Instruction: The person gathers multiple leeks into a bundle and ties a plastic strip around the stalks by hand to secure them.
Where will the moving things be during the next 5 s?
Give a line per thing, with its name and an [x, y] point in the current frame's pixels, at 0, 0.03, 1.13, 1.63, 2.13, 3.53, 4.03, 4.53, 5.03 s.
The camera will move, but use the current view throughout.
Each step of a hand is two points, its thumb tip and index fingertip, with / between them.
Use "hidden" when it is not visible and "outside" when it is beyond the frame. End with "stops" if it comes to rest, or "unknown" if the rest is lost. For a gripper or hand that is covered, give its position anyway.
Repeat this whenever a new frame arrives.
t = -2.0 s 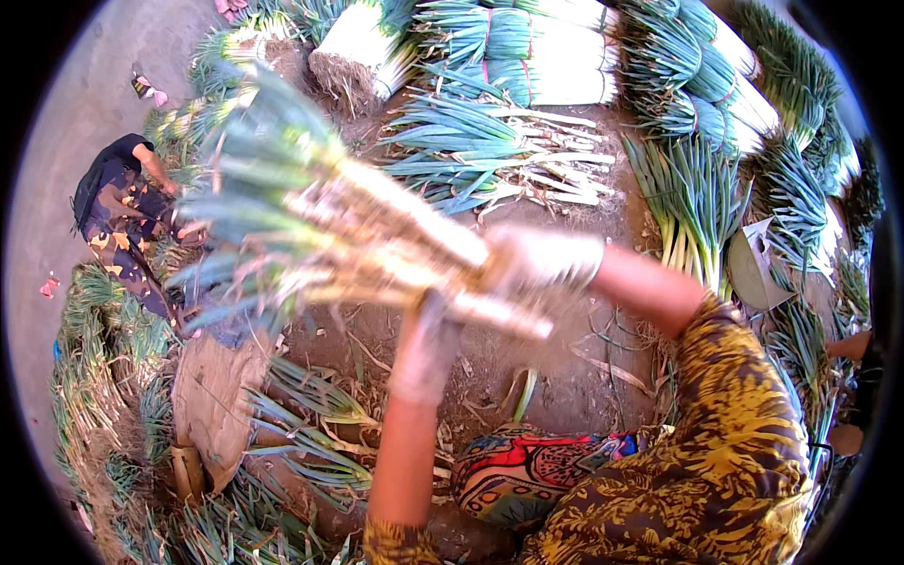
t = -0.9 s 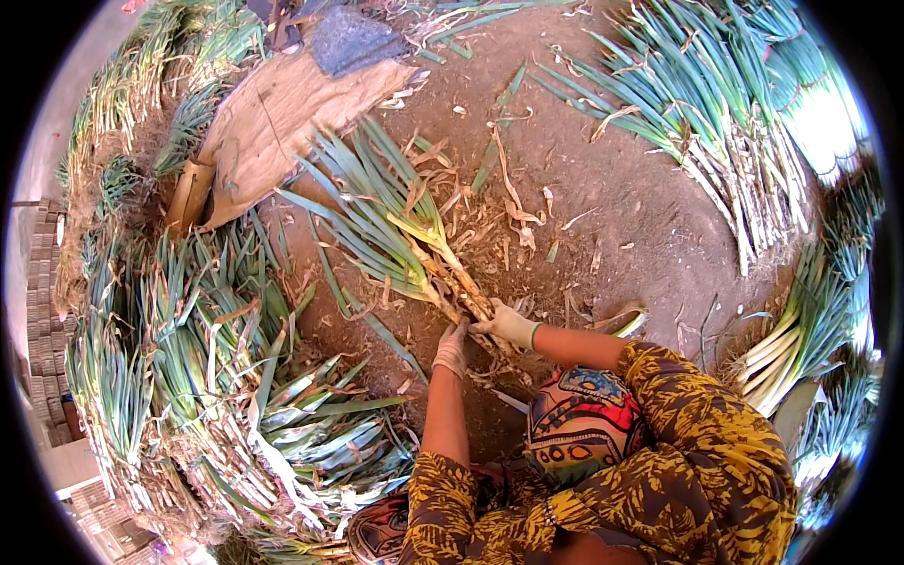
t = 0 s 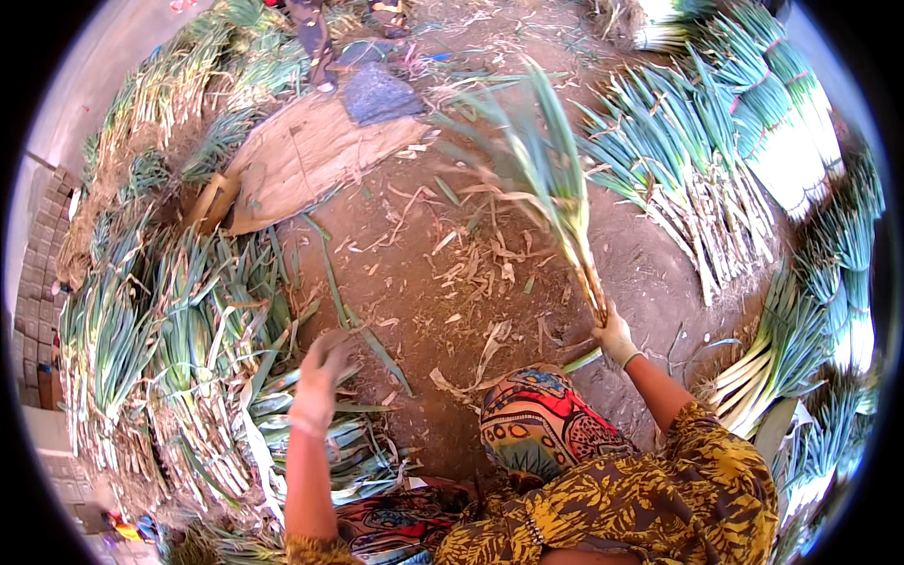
small bunch of thin leeks: [562, 212] [563, 217] [569, 204] [648, 182] hidden hidden hidden hidden hidden
large bundle of unpeeled leeks: hidden hidden hidden hidden [82, 425] [105, 430] [124, 441] [244, 324] [381, 289]
green plastic tie strip: hidden hidden hidden hidden hidden [108, 450] [105, 420] [307, 361] [415, 339]
left hand: [348, 348]/[349, 334] [326, 360]/[327, 345] [313, 425]/[313, 413] [281, 464]/[276, 448] [334, 562]/[329, 555] [252, 480]/[223, 491] [255, 480]/[225, 492] [244, 486]/[212, 494] [369, 353]/[380, 358]
right hand: [588, 331]/[598, 298] [593, 335]/[604, 301] [626, 319]/[632, 276] [654, 241]/[661, 213] [491, 346]/[464, 310] [90, 436]/[93, 433] [119, 400]/[124, 403] [331, 302]/[328, 298] [457, 335]/[457, 323]

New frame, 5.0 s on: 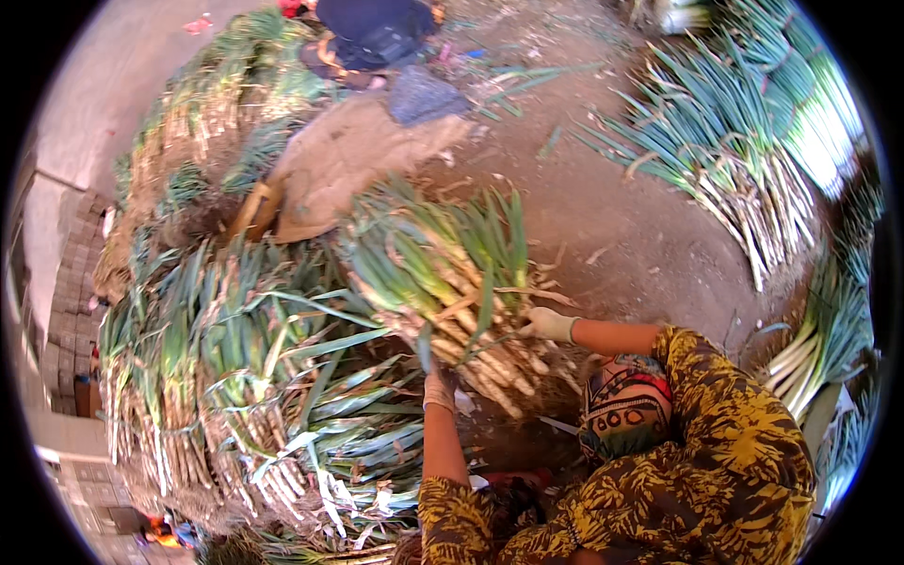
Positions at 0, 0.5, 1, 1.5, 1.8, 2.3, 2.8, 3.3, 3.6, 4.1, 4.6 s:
large bundle of unpeeled leeks: [445, 290] [457, 290] [475, 254] [536, 227] [541, 217] [544, 218] [543, 218] [538, 212] [533, 212] [526, 211] [521, 209]
green plastic tie strip: [480, 339] [492, 340] [517, 277] [560, 281] [560, 281] [566, 281] [566, 280] [563, 285] [559, 283] [561, 292] [567, 295]
left hand: [432, 354]/[442, 358] [419, 343]/[443, 336] [494, 275]/[470, 274] [540, 307]/[509, 273] [537, 304]/[524, 282] [554, 291]/[542, 283] [550, 285]/[541, 286] [549, 293]/[542, 285] [545, 292]/[540, 284] [545, 295]/[541, 289] [551, 300]/[546, 288]
right hand: [520, 334]/[520, 322] [523, 353]/[527, 336] [551, 297]/[535, 312] [603, 284]/[587, 294] [591, 277]/[600, 277] [586, 265]/[586, 275] [583, 293]/[594, 289] [580, 291]/[579, 294] [582, 295]/[578, 303] [561, 236]/[559, 256] [507, 149]/[508, 144]

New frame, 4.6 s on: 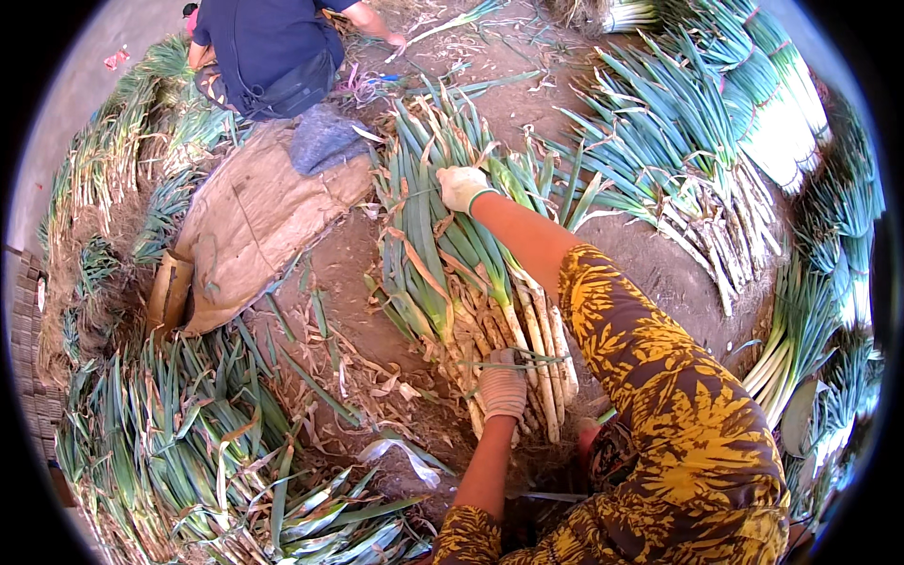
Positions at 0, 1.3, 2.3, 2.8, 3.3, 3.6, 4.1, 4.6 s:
large bundle of unpeeled leeks: [473, 275] [438, 295] [466, 317] stops
green plastic tie strip: [534, 362] [525, 350] [460, 436] hidden [624, 483] hidden hidden hidden
left hand: [515, 367]/[507, 354] [509, 358]/[498, 354] [446, 446]/[451, 447] unknown
right hand: [445, 190]/[445, 183] [401, 256]/[391, 236] [667, 412]/[662, 402] outside [719, 480]/[716, 473] [715, 480]/[720, 466] [582, 441]/[577, 417] [527, 384]/[538, 351]

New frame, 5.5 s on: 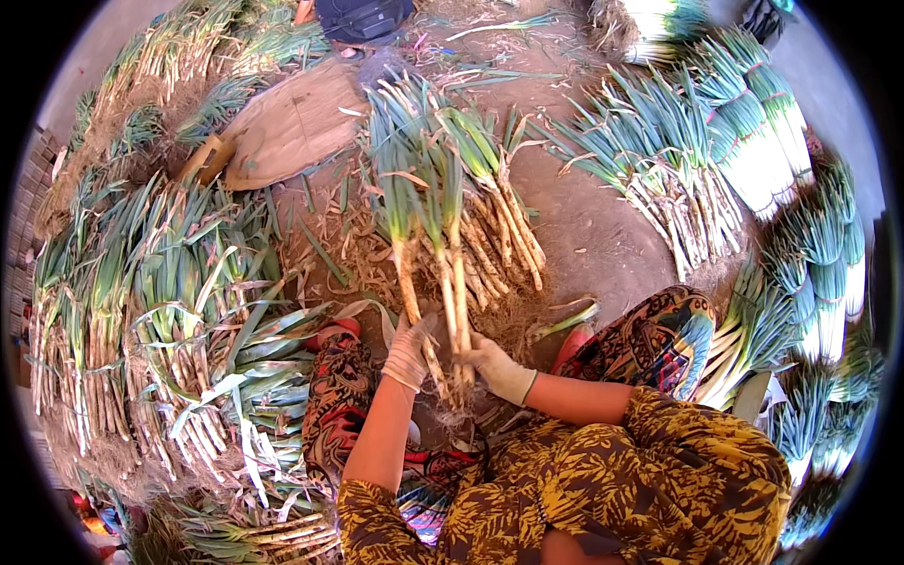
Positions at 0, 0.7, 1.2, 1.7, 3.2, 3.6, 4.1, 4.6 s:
handful of long leeks: [431, 254] [424, 288] [387, 323] [402, 306] [275, 541] [268, 524] [269, 507] [259, 525]
left hand: [429, 313]/[420, 305] [442, 310]/[451, 311] [391, 310]/[395, 309] [391, 303]/[405, 297] [267, 535]/[265, 545] [268, 510]/[265, 523] [267, 494]/[266, 507] [342, 492]/[331, 483]
right hand: [452, 354]/[451, 341] [462, 430]/[451, 372] [519, 286]/[531, 265] [460, 384]/[448, 354] [470, 418]/[459, 396] [472, 424]/[460, 402] [478, 430]/[469, 404] [484, 426]/[475, 401]

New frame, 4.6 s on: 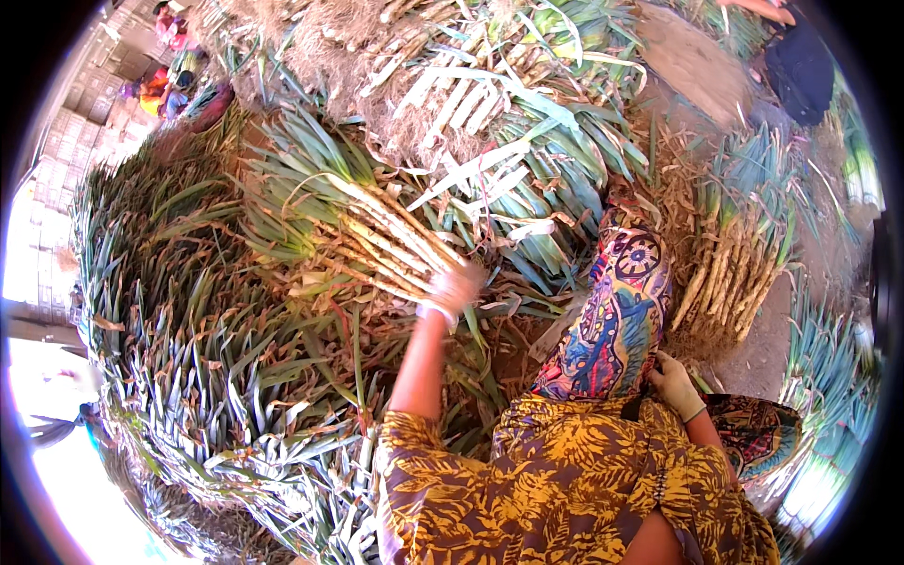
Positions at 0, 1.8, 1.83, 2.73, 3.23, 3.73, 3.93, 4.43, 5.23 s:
handful of rooted leeks: hidden hidden hidden [757, 164] [697, 203] [694, 175] [700, 158] [687, 181] [693, 167]
left hand: [491, 278]/[488, 261] [711, 294]/[706, 291] [706, 293]/[699, 291] [761, 233]/[750, 225] [687, 213]/[685, 217] [702, 189]/[693, 187] [705, 193]/[698, 193] [690, 211]/[683, 206] [703, 213]/[702, 209]
right hand: [655, 373]/[662, 353] [705, 313]/[717, 314] [703, 312]/[715, 314] [697, 303]/[701, 276] [674, 275]/[676, 269] [675, 277]/[684, 282] [658, 289]/[679, 287] [687, 266]/[695, 257] [701, 302]/[725, 297]

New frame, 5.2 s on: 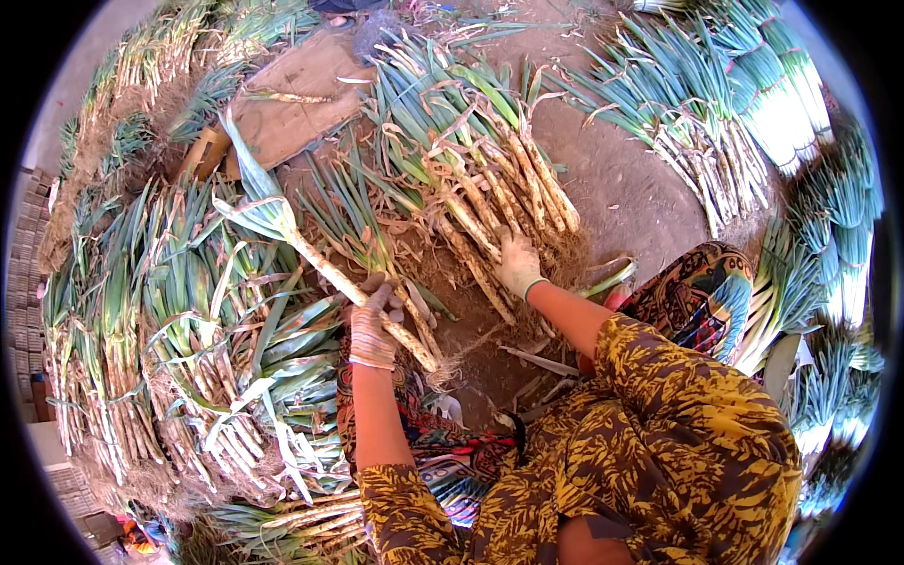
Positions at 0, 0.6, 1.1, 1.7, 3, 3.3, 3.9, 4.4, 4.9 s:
handful of rooted leeks: [332, 275] [389, 275] [348, 290] [375, 290] [257, 302] [272, 314] [301, 300] [405, 300] [427, 303]
few slender leeks: [370, 254] [370, 254] [370, 254] hidden [382, 275] [383, 287] [386, 299] hidden hidden
single thick leek: hidden hidden [460, 242] [453, 233] [446, 275] [446, 275] [439, 275] [406, 240] [437, 289]
left hand: [386, 284]/[384, 275] [415, 299]/[410, 288] [358, 290]/[363, 279] [370, 286]/[377, 279] [299, 318]/[291, 298] [293, 323]/[294, 298] [323, 311]/[322, 285] [423, 298]/[430, 291] [440, 309]/[445, 297]
right hand: [501, 268]/[511, 230] [439, 360]/[431, 327] [490, 292]/[492, 253] [491, 328]/[498, 290] [461, 330]/[461, 309] [454, 334]/[453, 321] [477, 323]/[485, 306] [468, 319]/[471, 277] [501, 334]/[500, 307]

